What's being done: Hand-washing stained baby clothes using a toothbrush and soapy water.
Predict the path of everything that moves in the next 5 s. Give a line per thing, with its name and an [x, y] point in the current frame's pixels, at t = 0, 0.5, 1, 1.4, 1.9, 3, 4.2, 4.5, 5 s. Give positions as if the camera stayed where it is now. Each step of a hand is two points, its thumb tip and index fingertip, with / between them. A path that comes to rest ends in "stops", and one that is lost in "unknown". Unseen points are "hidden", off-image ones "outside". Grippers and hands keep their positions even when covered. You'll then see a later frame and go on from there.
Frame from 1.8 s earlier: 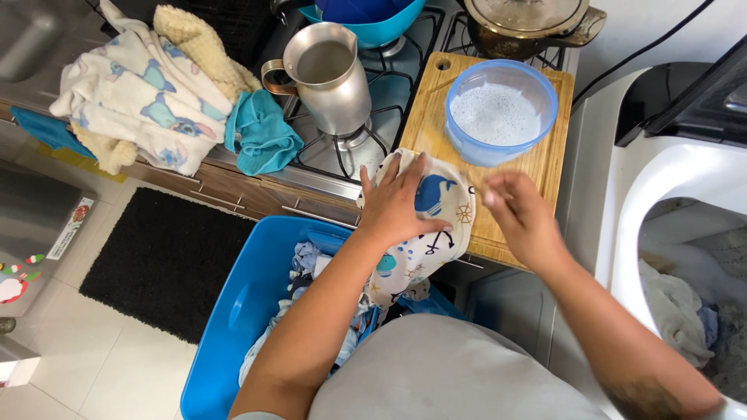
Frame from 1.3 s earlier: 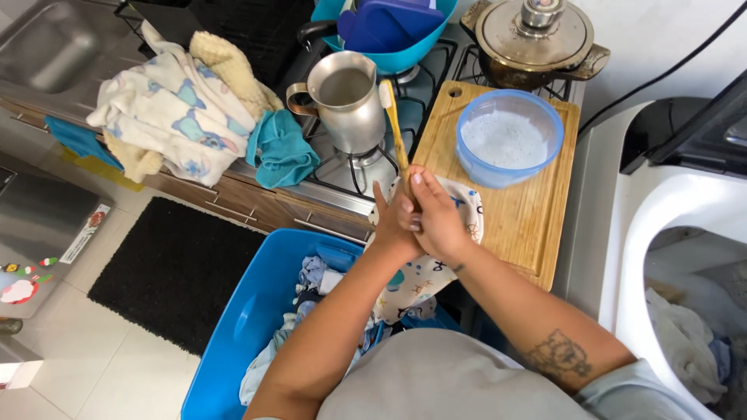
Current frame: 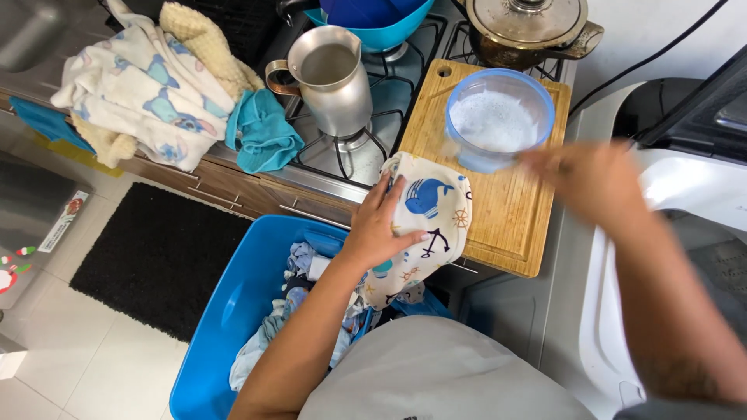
wooden toothbrush: [508, 157] [479, 198] [494, 218] [494, 242] [530, 149] [520, 125] stops
white baby garment with whale and anchor print: [418, 229] [420, 230] [420, 231] [418, 230] [414, 232] [361, 254] [286, 273] [305, 252] [427, 234]
left hand: [424, 239]/[402, 178] [428, 240]/[402, 176] [429, 244]/[402, 177] [427, 244]/[401, 178] [419, 245]/[393, 180] [304, 229]/[310, 232] [281, 287]/[257, 239] [299, 250]/[260, 213] [400, 208]/[359, 171]
right hand: [526, 170]/[528, 158] [494, 219]/[495, 205] [508, 235]/[508, 221] [519, 248]/[519, 235] [559, 179]/[559, 162] [393, 300]/[379, 256] [301, 207]/[275, 204] [368, 257]/[359, 251] [479, 203]/[453, 178]

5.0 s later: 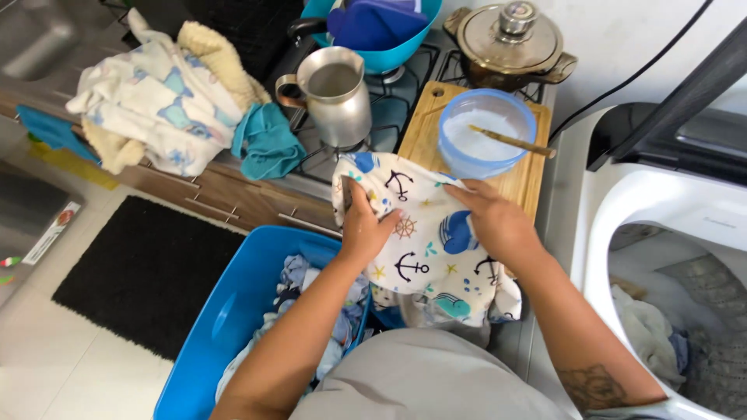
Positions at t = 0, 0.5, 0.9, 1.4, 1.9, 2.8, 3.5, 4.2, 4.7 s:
wooden toothbrush: [511, 141] [511, 141] [511, 141] [510, 137] [524, 159] [487, 213] [483, 216] [486, 228] [476, 227]
left hand: [401, 214]/[363, 179] [437, 223]/[441, 199] [447, 220]/[436, 185] [450, 224]/[441, 186] [453, 227]/[433, 180] [456, 233]/[434, 179] [455, 235]/[433, 180] stops
right hand: [475, 210]/[452, 186] [470, 214]/[456, 188] [536, 161]/[564, 137] [520, 146]/[516, 140] [567, 179]/[563, 180] [522, 240]/[511, 222] [514, 232]/[505, 215] [514, 247]/[505, 228] [506, 239]/[495, 220]

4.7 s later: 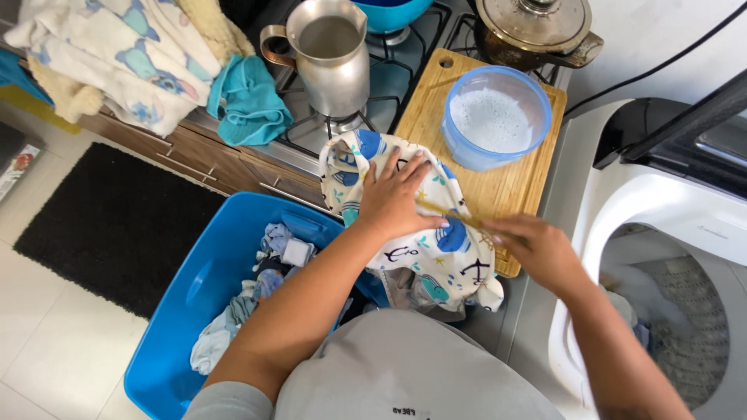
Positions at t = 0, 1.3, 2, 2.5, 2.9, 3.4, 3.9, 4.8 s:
wooden toothbrush: [469, 220] [480, 223] [486, 212] [486, 221] [479, 212] [543, 133] [525, 129] [525, 129]
white baby garment with whale and anchor print: [411, 224] [417, 225] [416, 227] [416, 225] [413, 224] [415, 224] [410, 226] [381, 224]
left hand: [443, 230]/[425, 164] [445, 233]/[426, 165] [447, 234]/[428, 164] [446, 235]/[428, 165] [445, 236]/[428, 167] [421, 211]/[419, 185] [350, 226]/[335, 210] [343, 252]/[344, 218]
right hand: [499, 234]/[489, 213] [507, 245]/[498, 223] [516, 235]/[507, 217] [513, 245]/[505, 226] [511, 235]/[499, 216] [561, 152]/[567, 138] [526, 174]/[539, 178] [427, 182]/[407, 181]

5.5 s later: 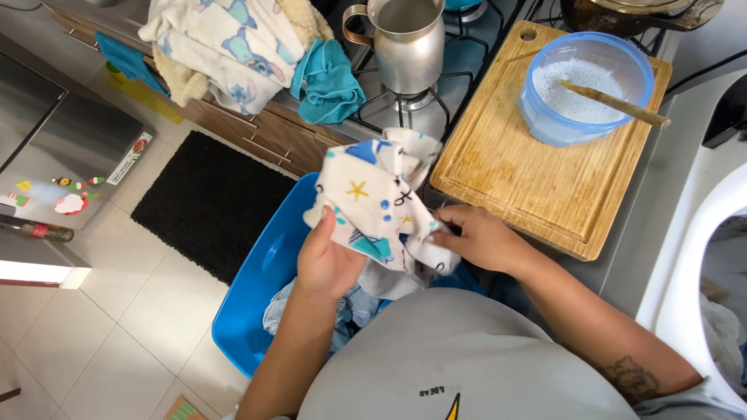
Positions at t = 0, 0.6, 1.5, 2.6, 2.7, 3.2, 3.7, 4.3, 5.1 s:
white baby garment with whale and anchor print: [379, 210] [391, 220] [321, 199] [421, 246] [434, 252] [499, 222] [496, 214] [501, 213] [490, 210]
left hand: [328, 207]/[359, 179] [309, 216]/[313, 186] [298, 224]/[293, 173] [405, 222]/[398, 216] [414, 221]/[414, 215] [477, 152]/[467, 136] [475, 159]/[484, 152] [505, 208]/[498, 158] [505, 208]/[491, 153]
right hand: [432, 241]/[434, 227] [459, 162]/[439, 163] [393, 254]/[383, 256] [478, 253]/[470, 243] [499, 262]/[491, 260] [591, 215]/[602, 215] [590, 196]/[614, 191] [606, 112]/[610, 101] [615, 115]/[617, 104]

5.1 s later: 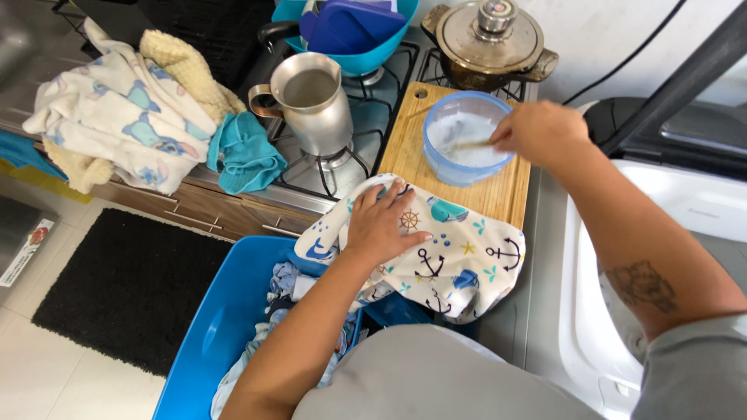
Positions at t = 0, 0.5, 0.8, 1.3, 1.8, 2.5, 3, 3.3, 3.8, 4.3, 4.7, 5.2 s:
wooden toothbrush: [488, 144] [499, 146] [507, 147] [462, 220] [470, 236] [473, 220] [473, 227] [456, 241] [459, 239] [467, 228] [459, 238] [466, 235]
right hand: [498, 152]/[498, 143] [509, 155]/[510, 152] [525, 146]/[534, 157] [484, 238]/[475, 219] [494, 254]/[486, 235] [491, 238]/[484, 222] [490, 245]/[480, 228] [479, 258]/[472, 241] [479, 255]/[472, 238] [485, 245]/[477, 228] [481, 255]/[472, 239] [488, 252]/[477, 235]

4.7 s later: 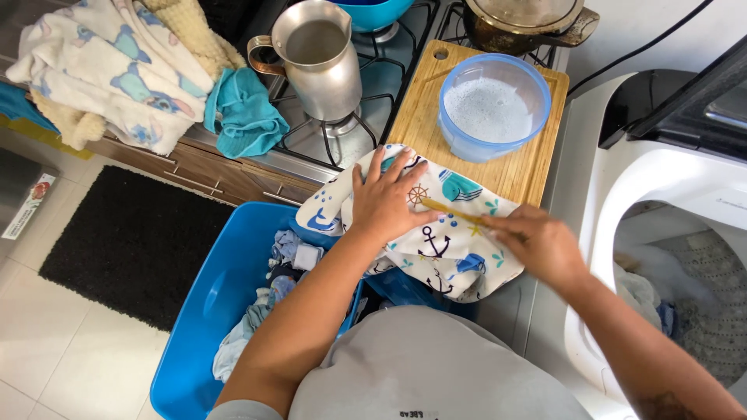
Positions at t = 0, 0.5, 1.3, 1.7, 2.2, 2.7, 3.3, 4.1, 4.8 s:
wooden toothbrush: [472, 218] [480, 214] [525, 101] [506, 106] [505, 107] [516, 115] [456, 206] [460, 184] [472, 182]
left hand: [441, 221]/[423, 167] [440, 221]/[422, 168] [425, 215]/[406, 158] stops
right hand: [494, 237]/[486, 219] [502, 233]/[491, 215] [540, 112]/[546, 104] [515, 115]/[516, 107] [514, 115]/[515, 110] [536, 140]/[536, 119] [467, 222]/[458, 202] [481, 203]/[475, 183] [487, 202]/[481, 185]

